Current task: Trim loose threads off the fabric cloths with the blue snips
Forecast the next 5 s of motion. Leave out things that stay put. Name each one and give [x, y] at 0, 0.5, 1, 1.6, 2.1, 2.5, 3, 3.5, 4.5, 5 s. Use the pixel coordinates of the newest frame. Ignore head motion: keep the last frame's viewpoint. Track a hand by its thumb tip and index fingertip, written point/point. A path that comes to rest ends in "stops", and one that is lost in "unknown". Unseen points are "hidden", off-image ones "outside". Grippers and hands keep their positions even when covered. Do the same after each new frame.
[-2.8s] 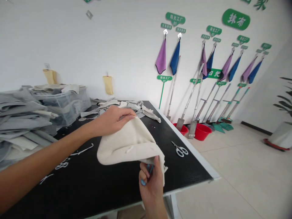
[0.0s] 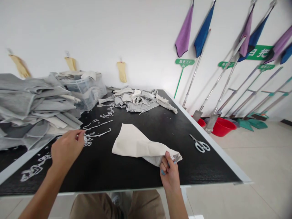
cream fabric cloth: [141, 145] [141, 145] [140, 141] [149, 146] [142, 149] [142, 150] [146, 146] [143, 145] [142, 150] [142, 150]
blue thread snips: [170, 164] [171, 164] [174, 164] [173, 165] [174, 172] stops
left hand: [85, 136]/[86, 132] [75, 136]/[75, 130] [159, 164]/[163, 153] [143, 142]/[145, 142] unknown
right hand: [167, 153]/[170, 160] [166, 153]/[170, 161] [164, 156]/[165, 162] [164, 159]/[167, 167] [165, 165]/[168, 174] [164, 166]/[167, 174] [163, 166]/[166, 173] [162, 167]/[167, 174] [162, 166]/[166, 175] [162, 166]/[166, 177]

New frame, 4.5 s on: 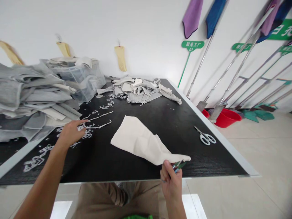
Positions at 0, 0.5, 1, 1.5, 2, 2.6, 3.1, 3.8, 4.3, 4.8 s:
cream fabric cloth: [144, 143] [143, 143] [143, 143] [144, 145] [157, 144] [151, 81] [152, 132] [148, 141] [148, 145] [147, 146]
blue thread snips: [177, 167] [176, 168] [177, 168] [174, 180] [193, 163] [196, 79] [181, 159] [191, 168] [190, 171] [193, 171]
left hand: [86, 127]/[86, 121] [75, 128]/[80, 120] [108, 137]/[112, 129] [134, 159]/[142, 144] [122, 142]/[130, 132] [120, 72]/[122, 69] [129, 142]/[138, 141] [127, 156]/[132, 160] [142, 178]/[144, 162] [147, 176]/[148, 165]
right hand: [165, 160]/[169, 169] [165, 161]/[169, 171] [166, 160]/[170, 170] [164, 169]/[166, 180] [181, 147]/[184, 160] [193, 61]/[196, 68] [179, 143]/[181, 150] [189, 153]/[191, 159] [187, 156]/[192, 163] [189, 155]/[194, 166]

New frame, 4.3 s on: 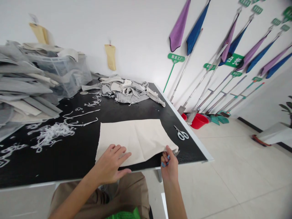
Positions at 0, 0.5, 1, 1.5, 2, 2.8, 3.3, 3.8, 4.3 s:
cream fabric cloth: [136, 140] [134, 141] [135, 140] [135, 139] [135, 130] [134, 128] [137, 128] [150, 122] [152, 127]
blue thread snips: [168, 158] [171, 158] [173, 156] [179, 154] [165, 124] [150, 132] [147, 136] [180, 144] [168, 125]
left hand: [129, 168]/[131, 155] [133, 166]/[135, 157] [132, 158]/[139, 153] [106, 160]/[117, 151] [115, 122]/[116, 123] [111, 134]/[104, 130] [112, 130]/[107, 123] [163, 127]/[165, 117] [142, 124]/[136, 120]
right hand: [166, 146]/[170, 152] [168, 146]/[171, 155] [171, 144]/[172, 153] [171, 144]/[176, 151] [160, 117]/[162, 122] [145, 132]/[145, 129] [145, 136]/[143, 132] [173, 138]/[171, 136] [163, 126]/[167, 124]

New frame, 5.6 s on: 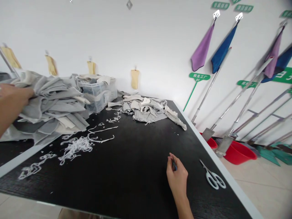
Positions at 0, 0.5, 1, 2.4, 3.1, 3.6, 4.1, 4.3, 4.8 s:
cream fabric cloth: hidden [13, 78] [12, 72] hidden hidden hidden hidden hidden hidden
off-white cloth with rolled edges: hidden hidden hidden [152, 105] [150, 100] [171, 114] [175, 162] [167, 149] [148, 142]
blue thread snips: [174, 164] [175, 164] [174, 165] [177, 166] [177, 165] [189, 151] [231, 181] [247, 188] [227, 187]
right hand: [170, 158]/[170, 153] [171, 158]/[170, 155] [172, 158]/[170, 155] [174, 161]/[173, 155] [175, 160]/[173, 155] [176, 146]/[191, 137] [218, 160]/[216, 165] [235, 163]/[236, 169] [218, 166]/[224, 174]

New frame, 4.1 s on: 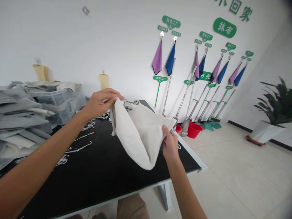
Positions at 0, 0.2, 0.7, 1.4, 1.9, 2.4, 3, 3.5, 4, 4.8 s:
off-white cloth with rolled edges: [141, 133] [135, 127] [124, 127] [118, 124] [123, 129] [131, 150] [133, 149] [133, 143] [138, 144] [132, 145]
blue thread snips: [170, 134] [178, 135] [171, 139] [176, 137] [186, 136] [157, 139] [149, 156] [148, 159] [160, 170] [163, 172]
left hand: [118, 98]/[124, 99] [95, 93]/[99, 97] [84, 95]/[88, 95] [77, 88]/[80, 83] [81, 95]/[83, 90] [100, 138]/[108, 135] [120, 150]/[124, 148] [121, 123]/[123, 120] [134, 146]/[138, 144] [143, 163]/[148, 161]
right hand: [163, 126]/[164, 129] [172, 126]/[174, 129] [165, 130]/[169, 134] [172, 127]/[175, 130] [181, 127]/[184, 130] [150, 136]/[152, 136] [146, 155]/[143, 153] [147, 159]/[144, 155] [155, 167]/[153, 166] [159, 168]/[157, 172]

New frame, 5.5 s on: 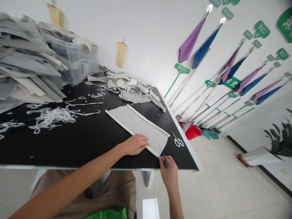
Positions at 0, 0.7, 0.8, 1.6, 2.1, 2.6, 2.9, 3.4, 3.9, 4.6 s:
blue thread snips: [165, 161] [168, 164] [167, 165] [159, 181] [151, 171] [154, 168] [156, 166] [157, 162] [159, 161] [160, 161]
left hand: [146, 147]/[150, 146] [146, 147]/[150, 146] [146, 147]/[150, 146] [154, 190]/[157, 169] [151, 175]/[155, 178] [151, 169]/[156, 173] [152, 167]/[157, 173] [156, 164]/[159, 172] [159, 165]/[161, 167] [160, 163]/[161, 166]
right hand: [161, 157]/[159, 160] [163, 159]/[162, 162] [163, 160]/[162, 162] [160, 174]/[155, 163] [163, 162]/[164, 157] [162, 159]/[161, 161] [163, 160]/[162, 161] stops

